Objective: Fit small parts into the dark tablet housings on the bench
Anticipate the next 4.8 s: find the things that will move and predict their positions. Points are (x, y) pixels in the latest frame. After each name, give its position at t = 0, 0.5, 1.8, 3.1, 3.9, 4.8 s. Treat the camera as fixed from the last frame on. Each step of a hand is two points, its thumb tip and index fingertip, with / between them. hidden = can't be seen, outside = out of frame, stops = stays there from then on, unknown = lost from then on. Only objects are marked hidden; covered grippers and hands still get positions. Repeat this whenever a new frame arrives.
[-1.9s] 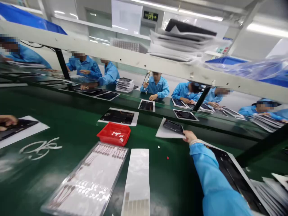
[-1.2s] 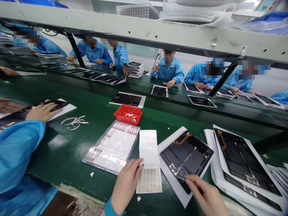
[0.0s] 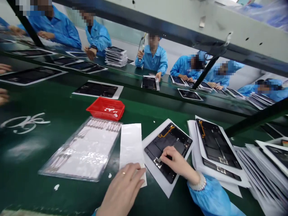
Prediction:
small wired component: hidden hidden hidden hidden (81, 137) (94, 154)
left hand: (138, 175)/(146, 168) (151, 175)/(158, 166) (157, 171)/(160, 163) (157, 179)/(156, 161) (79, 138)/(83, 141) (85, 156)/(91, 157)
right hand: (161, 155)/(164, 159) (160, 154)/(160, 158) (167, 148)/(164, 145) (167, 148)/(164, 149) (154, 152)/(155, 154) (95, 153)/(98, 160)

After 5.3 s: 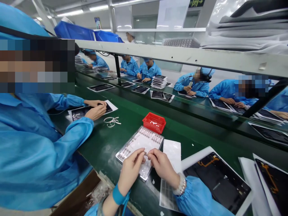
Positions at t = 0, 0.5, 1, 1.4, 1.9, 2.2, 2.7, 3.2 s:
dark tablet housing on white foam sheet: (217, 182) (217, 182) (217, 182) (217, 182) (217, 182) (217, 182) (217, 182) (210, 179)
small wired component: (146, 154) (151, 158) (151, 160) (162, 155) (195, 187) (215, 196) (223, 207) hidden
left hand: (145, 154)/(145, 151) (153, 160)/(150, 160) (153, 160)/(149, 163) (138, 154)/(145, 148) (195, 187)/(192, 194) (225, 206)/(215, 208) (222, 206)/outside outside
right hand: (149, 154)/(148, 159) (154, 155)/(151, 157) (154, 158)/(152, 161) (164, 155)/(162, 158) (201, 189)/(198, 190) (220, 194)/(216, 193) (228, 210)/(227, 212) (242, 192)/(240, 192)

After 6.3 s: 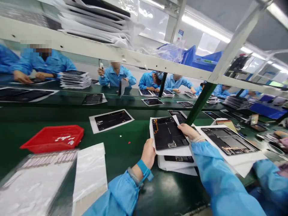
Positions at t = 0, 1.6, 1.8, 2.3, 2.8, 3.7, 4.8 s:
dark tablet housing on white foam sheet: (169, 133) (131, 179) stops
white sheet of grey stickers: (91, 180) (87, 179) (85, 180) (81, 180) (85, 179) (88, 178) (92, 171)
small grey sticker: hidden hidden hidden hidden (98, 183) (104, 178) (126, 205)
left hand: (153, 139)/(156, 139) (81, 195)/(79, 179) (76, 194)/(80, 179) (84, 185)/(88, 187) (89, 184)/(90, 190) (91, 184)/(92, 186) outside/(122, 213)

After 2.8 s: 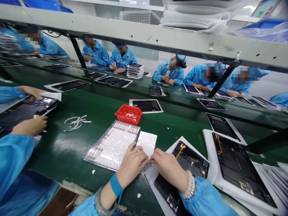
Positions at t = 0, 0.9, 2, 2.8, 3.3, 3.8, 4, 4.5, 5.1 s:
small grey sticker: (151, 160) (157, 159) (171, 194) stops
left hand: (150, 158)/(147, 162) (150, 159)/(148, 160) (166, 207)/(172, 201) (167, 211)/(175, 205) (170, 207)/(176, 205) (169, 201)/(175, 194) (171, 204)/(174, 201) (169, 201)/(173, 203) (150, 182)/(152, 177)
right hand: (153, 160)/(153, 161) (161, 158)/(160, 160) (173, 187)/(174, 194) (175, 185)/(177, 194) (180, 177)/(178, 175) (179, 177)/(178, 176) (179, 176)/(178, 176) (179, 177)/(178, 176) (179, 180)/(178, 178)

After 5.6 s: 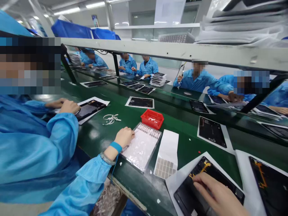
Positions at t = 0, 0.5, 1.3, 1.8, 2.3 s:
small wired component: hidden (138, 128) (145, 151) stops
left hand: (134, 134)/(133, 137) (138, 128)/(137, 131) (140, 152)/(145, 148) (140, 156)/(143, 152) (141, 154)/(144, 152)
right hand: (195, 184)/(193, 186) (166, 170)/(167, 173) (143, 152)/(143, 156) (147, 153)/(146, 154) (146, 153)/(147, 158)

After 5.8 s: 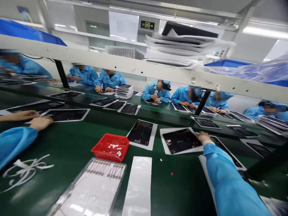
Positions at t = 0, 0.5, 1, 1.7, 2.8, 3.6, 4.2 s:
dark tablet housing on white foam sheet: (181, 140) (169, 144) stops
dark tablet housing on white foam sheet: (141, 132) (140, 130) (170, 140) outside outside outside outside
white sheet of grey stickers: (138, 189) (138, 189) (138, 189) (138, 205) (132, 193) stops
right hand: (194, 133)/(196, 133) (148, 134)/(150, 135) (181, 145)/(179, 140) outside (196, 190)/(196, 179) outside outside

